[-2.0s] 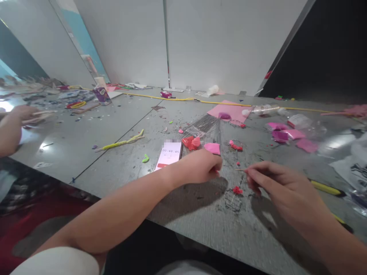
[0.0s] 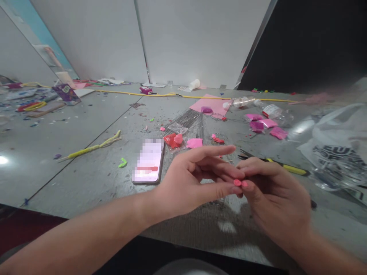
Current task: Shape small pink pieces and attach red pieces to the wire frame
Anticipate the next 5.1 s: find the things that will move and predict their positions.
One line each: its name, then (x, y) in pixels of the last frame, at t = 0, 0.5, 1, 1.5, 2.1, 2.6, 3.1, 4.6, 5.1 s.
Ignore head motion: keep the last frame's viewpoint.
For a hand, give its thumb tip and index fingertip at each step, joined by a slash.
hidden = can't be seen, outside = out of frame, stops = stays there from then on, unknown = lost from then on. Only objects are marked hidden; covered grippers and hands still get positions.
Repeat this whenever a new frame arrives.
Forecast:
small pink clay rosebud: (237, 183) (238, 179) (238, 180) (238, 180) (245, 189) (246, 195) (244, 193) (198, 181) (198, 181)
left hand: (243, 198)/(238, 151) (246, 198)/(247, 183) (241, 195)/(246, 183) (238, 191)/(244, 185) (245, 199)/(257, 194) (249, 205)/(259, 203) (247, 204)/(250, 198) (190, 159)/(194, 163) (180, 145)/(178, 142)
right hand: (237, 180)/(241, 176) (238, 180)/(240, 178) (239, 180)/(244, 180) (238, 183)/(242, 183) (240, 192)/(248, 192) (239, 195)/(245, 198) (242, 189)/(244, 191) (229, 163)/(231, 171) (231, 158)/(232, 165)

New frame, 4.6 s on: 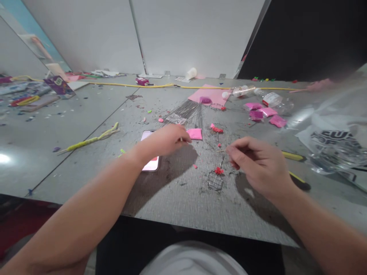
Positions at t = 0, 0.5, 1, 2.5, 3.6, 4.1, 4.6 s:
coral pink clay lump: hidden (178, 131) (207, 143) (174, 136) hidden hidden hidden
left hand: (189, 148)/(193, 152) (178, 136)/(176, 132) (206, 153)/(214, 138) (174, 133)/(174, 126) (202, 158)/(201, 155) (221, 153)/(214, 160) (220, 156)/(214, 160)
right hand: (226, 148)/(228, 157) (229, 144)/(230, 151) (219, 150)/(214, 140) (220, 145)/(227, 149) (216, 153)/(224, 156) (219, 152)/(212, 153) (217, 155)/(215, 157)

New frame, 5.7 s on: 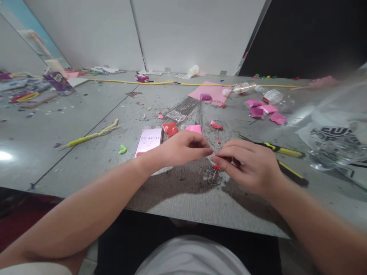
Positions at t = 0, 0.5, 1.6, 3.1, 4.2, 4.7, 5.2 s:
tiny pink clay petal: (218, 151) (216, 164) (225, 142) hidden hidden (221, 152) (222, 148)
left hand: (214, 152)/(208, 158) (214, 169)/(210, 169) (209, 142)/(193, 145) (221, 163)/(209, 169) (217, 158)/(208, 165) (221, 153)/(204, 163) (221, 156)/(205, 164)
right hand: (216, 159)/(218, 163) (212, 170)/(220, 172) (226, 144)/(228, 141) (214, 162)/(213, 161) (220, 158)/(213, 157) (224, 150)/(223, 153) (224, 150)/(224, 146)

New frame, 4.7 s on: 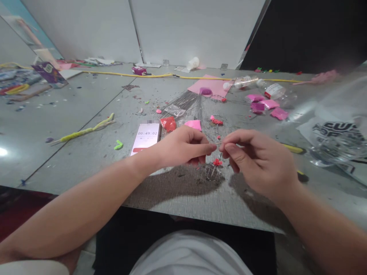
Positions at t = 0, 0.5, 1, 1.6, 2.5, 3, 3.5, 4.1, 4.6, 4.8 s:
left hand: (221, 149)/(203, 159) (221, 152)/(204, 160) (220, 148)/(209, 159) (217, 154)/(207, 160) (215, 137)/(202, 151) (218, 141)/(204, 151) (218, 143)/(208, 155) (220, 148)/(210, 159) (213, 154)/(204, 161) (221, 148)/(203, 159)
right hand: (224, 145)/(223, 148) (224, 146)/(225, 141) (223, 155)/(209, 145) (216, 153)/(214, 146) (225, 137)/(219, 134) (219, 145)/(221, 141) (223, 146)/(214, 147) (219, 151)/(207, 146) (213, 152)/(215, 148) (218, 145)/(218, 144)

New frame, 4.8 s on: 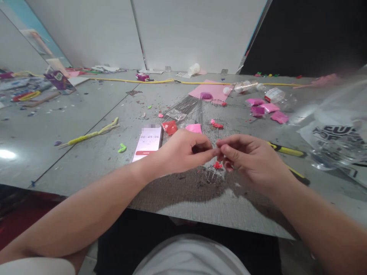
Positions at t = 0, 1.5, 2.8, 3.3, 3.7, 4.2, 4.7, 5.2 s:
tiny pink clay petal: (218, 151) (216, 153) hidden hidden (219, 153) (243, 151) (245, 148) (252, 144)
left hand: (219, 151)/(203, 162) (215, 152)/(208, 157) (222, 159)/(211, 166) (214, 162)/(210, 165) (218, 155)/(214, 161) (195, 159)/(197, 156) (190, 159)/(191, 162) (212, 147)/(213, 145)
right hand: (216, 148)/(217, 147) (216, 151)/(217, 154) (222, 162)/(215, 163) (214, 164)/(216, 160) (214, 156)/(218, 156) (236, 152)/(233, 154) (238, 149)/(236, 154) (245, 146)/(242, 150)

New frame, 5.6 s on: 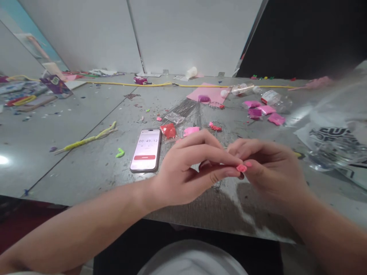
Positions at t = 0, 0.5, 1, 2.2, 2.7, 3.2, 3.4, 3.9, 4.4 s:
small pink clay rosebud: (241, 168) (242, 171) (245, 176) (242, 170) (246, 176) (230, 154) (202, 154) (194, 164) (194, 164)
tiny pink clay petal: (248, 163) (253, 172) (249, 175) hidden hidden hidden hidden hidden hidden
left hand: (239, 176)/(241, 168) (241, 179)/(243, 170) (241, 184)/(241, 173) (240, 182)/(242, 171) (246, 186)/(252, 179) (229, 163)/(233, 158) (200, 153)/(202, 156) (187, 153)/(196, 155) (200, 148)/(199, 150)
right hand: (239, 163)/(235, 163) (237, 176)/(239, 172) (232, 181)/(237, 176) (237, 173)/(238, 181) (244, 183)/(242, 184) (242, 169)/(249, 169) (239, 150)/(245, 159) (227, 149)/(234, 158) (222, 145)/(228, 153)

